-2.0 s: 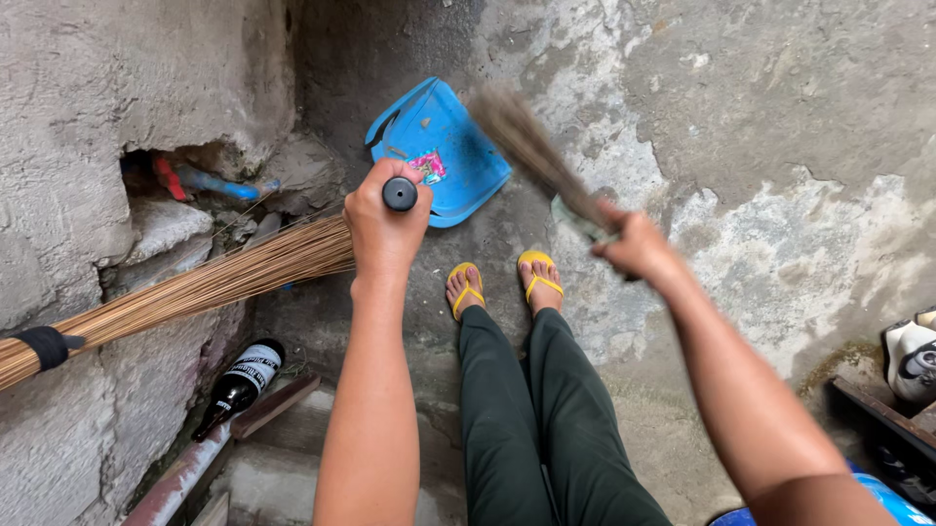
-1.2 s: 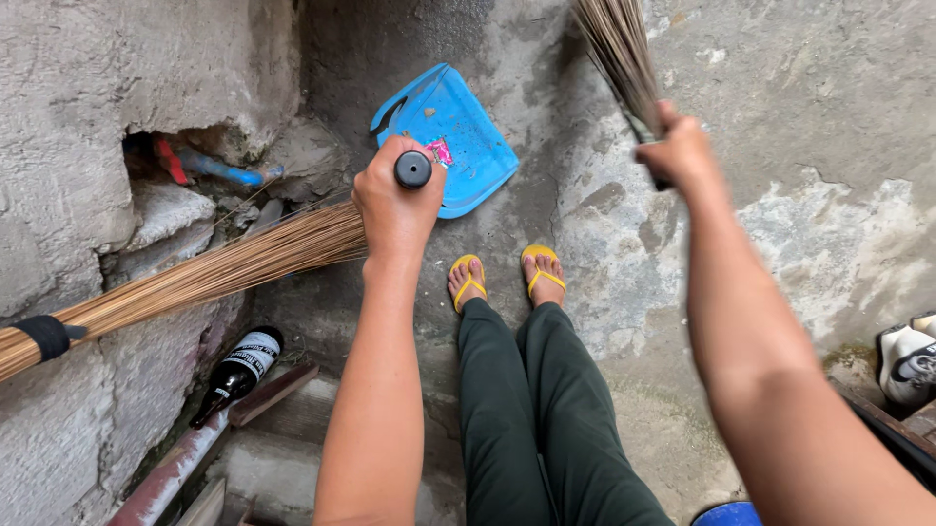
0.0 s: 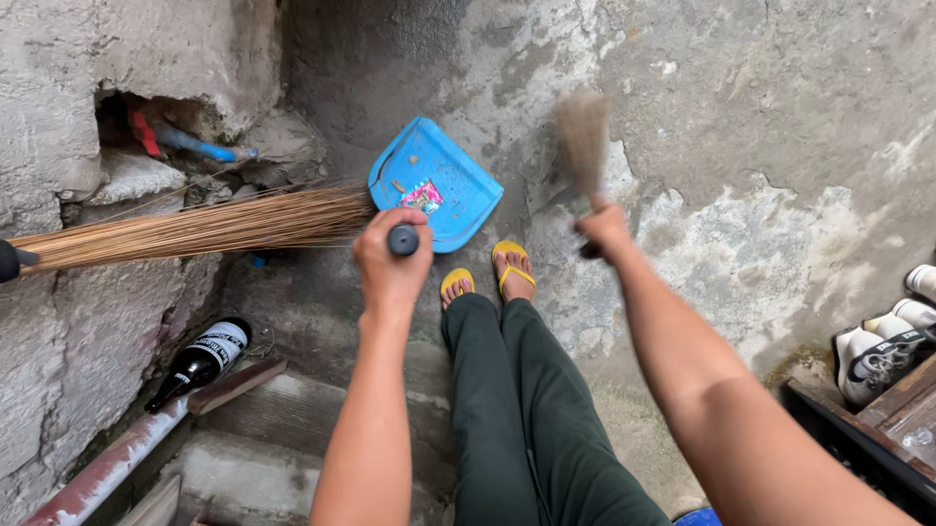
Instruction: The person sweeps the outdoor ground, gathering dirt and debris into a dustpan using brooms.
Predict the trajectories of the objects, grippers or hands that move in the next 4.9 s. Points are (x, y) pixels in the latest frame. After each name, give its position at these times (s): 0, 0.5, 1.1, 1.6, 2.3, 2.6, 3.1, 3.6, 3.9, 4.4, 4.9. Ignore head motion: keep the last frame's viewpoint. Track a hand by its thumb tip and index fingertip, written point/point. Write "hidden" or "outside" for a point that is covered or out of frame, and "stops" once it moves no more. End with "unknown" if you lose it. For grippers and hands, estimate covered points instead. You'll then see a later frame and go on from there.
blue dustpan with long black handle: (433, 187) (425, 204) (506, 44) outside outside outside (515, 60) (453, 180) (439, 167) (431, 187) (442, 241)
short dark stick broom: (585, 164) (532, 179) (628, 75) outside outside outside (636, 41) (603, 13) (527, 116) (500, 172) (544, 198)
left hand: (419, 224)/(420, 215) (426, 241)/(425, 232) (472, 92)/(473, 83) outside outside outside (473, 142)/(471, 128) (415, 244)/(413, 233) (424, 211)/(420, 205) (425, 217)/(423, 208) (436, 293)/(432, 284)
right hand: (575, 227)/(589, 205) (536, 242)/(557, 217) (646, 153)/(667, 100) (649, 52)/(658, 36) (613, 70)/(609, 25) (681, 42)/(686, 5) (638, 117)/(645, 93) (614, 74)/(618, 54) (581, 167)/(561, 122) (567, 205)/(550, 173) (605, 237)/(591, 199)

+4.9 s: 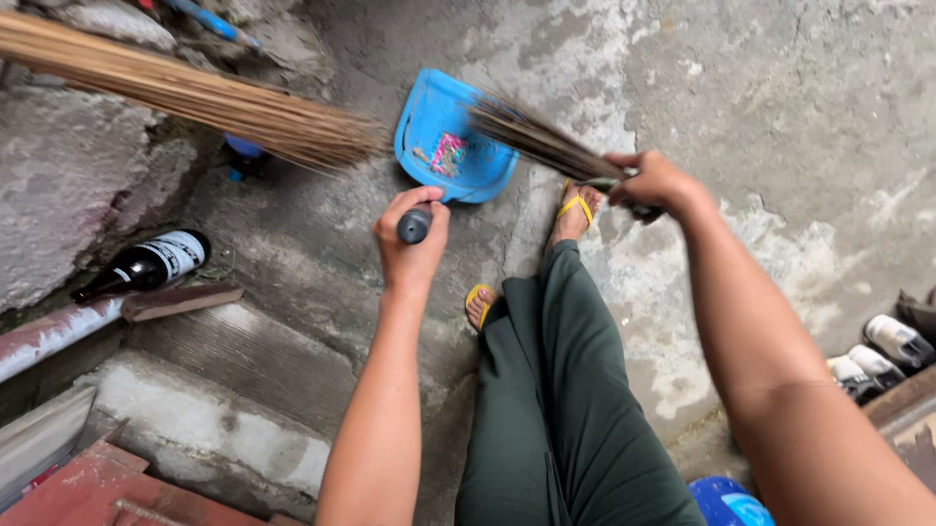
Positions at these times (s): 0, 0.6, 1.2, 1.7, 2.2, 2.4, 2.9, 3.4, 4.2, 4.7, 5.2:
blue dustpan with long black handle: (453, 143) (462, 236) (478, 257) (459, 315) (441, 319) (428, 321) (439, 320) (454, 319) (499, 270) (559, 274) (625, 260)
short dark stick broom: (559, 152) (549, 246) (553, 229) (584, 235) (539, 190) (478, 256) (515, 265) (538, 281) (555, 242) (655, 255) (629, 289)
left hand: (434, 201)/(433, 190) (459, 289)/(459, 281) (450, 311)/(450, 299) (426, 362)/(423, 351) (437, 337)/(435, 337) (437, 338)/(437, 335) (434, 343)/(432, 333) (443, 351)/(443, 339) (469, 307)/(468, 294) (499, 336)/(504, 323) (616, 286)/(618, 283)
right hand: (613, 202)/(605, 164) (600, 313)/(603, 272) (612, 298)/(605, 250) (579, 288)/(583, 272) (556, 242)/(566, 196) (524, 321)/(516, 276) (554, 321)/(547, 291) (581, 338)/(574, 302) (598, 294)/(588, 254) (692, 342)/(703, 295) (629, 361)/(637, 328)

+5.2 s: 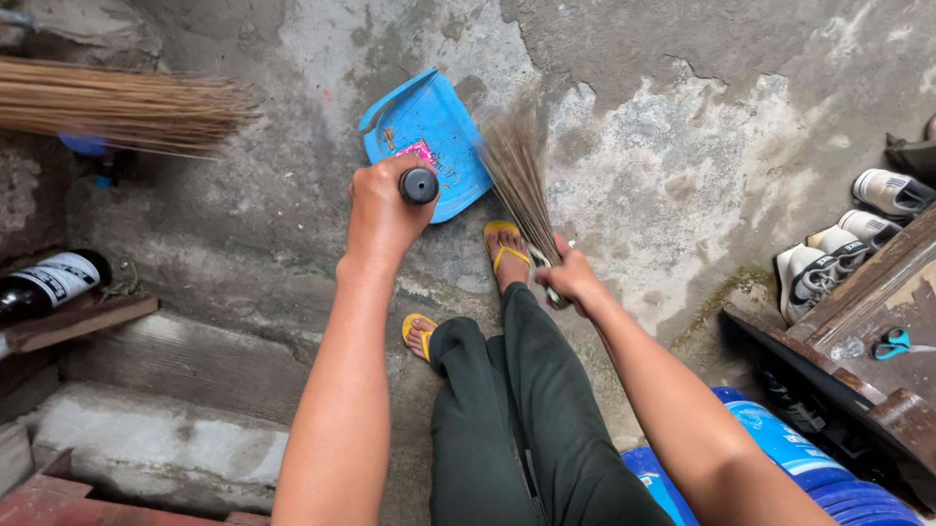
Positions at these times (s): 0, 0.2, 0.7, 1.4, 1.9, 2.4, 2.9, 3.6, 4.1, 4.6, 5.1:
blue dustpan with long black handle: (427, 146) (444, 135) (434, 133) (417, 160) (388, 188) (362, 205) (343, 222) (66, 344) (86, 313) (123, 256) (217, 250)
short dark stick broom: (524, 197) (582, 153) (540, 170) (660, 199) (495, 189) (515, 136) (482, 165) (319, 280) (323, 242) (357, 206) (384, 109)
left hand: (429, 182)/(429, 177) (447, 162)/(440, 163) (445, 163)/(440, 162) (343, 217)/(347, 198) (351, 229)/(355, 212) (349, 245)/(345, 237) (291, 287)/(283, 282) outside outside outside (109, 498)/(121, 492)
right hand: (538, 278)/(548, 240) (620, 247)/(632, 197) (598, 255)/(593, 211) (628, 255)/(643, 232) (541, 276)/(551, 231) (553, 219)/(563, 169) (561, 254)/(555, 193) (390, 291)/(363, 272) (402, 289)/(381, 256) (435, 261)/(423, 226) (446, 177)/(438, 127)

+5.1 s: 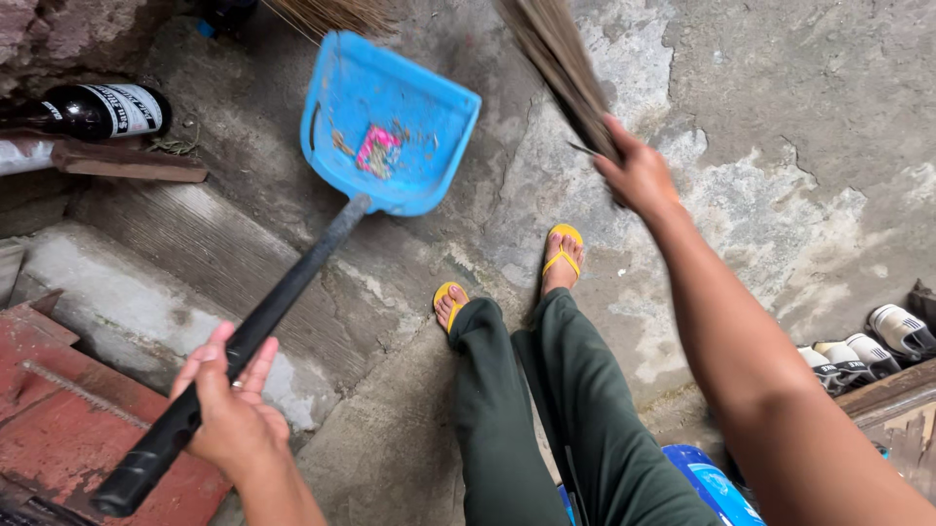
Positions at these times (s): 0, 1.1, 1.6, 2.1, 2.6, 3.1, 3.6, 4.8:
blue dustpan with long black handle: (383, 143) (504, 101) (513, 94) outside outside outside outside outside
short dark stick broom: (567, 73) (641, 125) (587, 118) outside outside outside outside outside
left hand: (203, 351)/(209, 349) (484, 126)/(466, 129) (442, 110)/(431, 118) outside outside outside outside (622, 6)/(607, 21)
right hand: (595, 162)/(609, 112) (671, 214)/(685, 169) (643, 223)/(646, 165) (810, 57)/(832, 34) (666, 58)/(684, 15) (622, 24)/(638, 1) outside outside

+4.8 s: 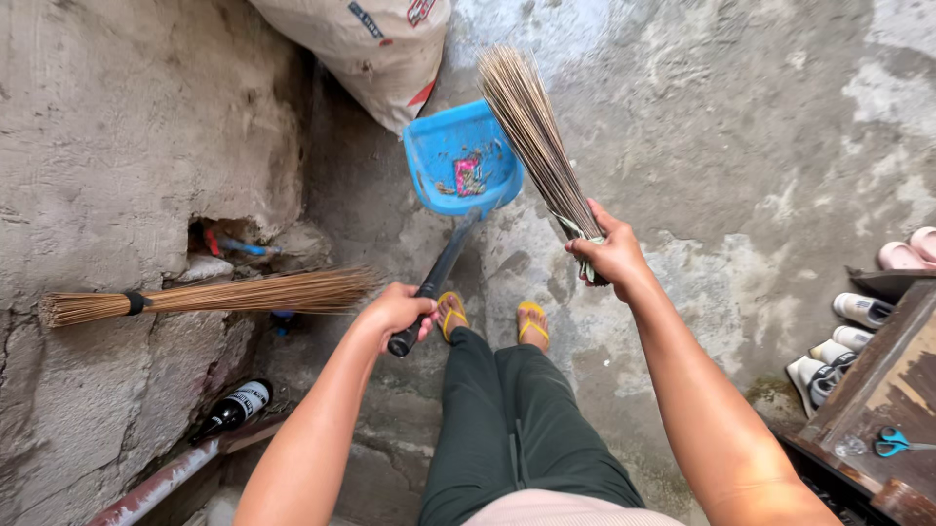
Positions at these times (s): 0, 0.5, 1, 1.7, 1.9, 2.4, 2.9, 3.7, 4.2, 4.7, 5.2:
blue dustpan with long black handle: (462, 168) outside outside outside outside outside outside hidden hidden hidden hidden
short dark stick broom: (541, 158) (740, 10) outside outside outside outside outside outside outside outside outside
left hand: (435, 304)/(435, 308) (487, 213)/(482, 213) outside outside outside outside outside unknown
right hand: (570, 248)/(588, 200) (742, 174)/(782, 85) (769, 13)/outside outside outside outside outside outside outside outside outside

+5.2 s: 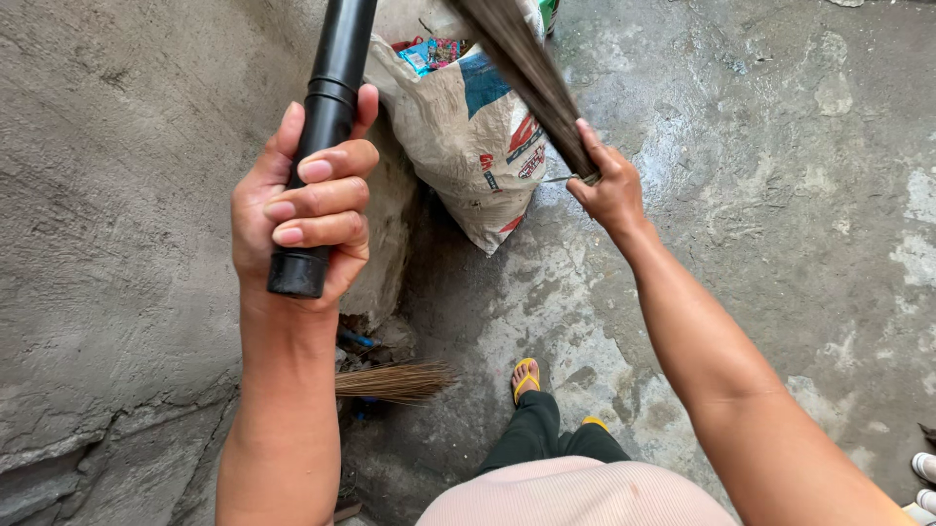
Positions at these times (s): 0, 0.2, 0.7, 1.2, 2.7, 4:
blue dustpan with long black handle: (344, 51) (340, 60) (518, 128) (586, 234) (440, 297) (440, 297)
short dark stick broom: (529, 76) (513, 80) (622, 187) (681, 320) (417, 264) (417, 269)
long tan stick broom with black band: (366, 383) (366, 383) (366, 383) (366, 383) (317, 347) (497, 292)
left hand: (290, 108)/(365, 106) (281, 116)/(350, 123) (473, 233)/(526, 219) (491, 335)/(494, 324) (365, 341)/(358, 326) (477, 336)/(467, 313)
right hand: (571, 183)/(581, 120) (574, 183)/(578, 120) (650, 308)/(676, 263) (680, 355)/(681, 361) (401, 246)/(399, 261) (485, 381)/(472, 379)

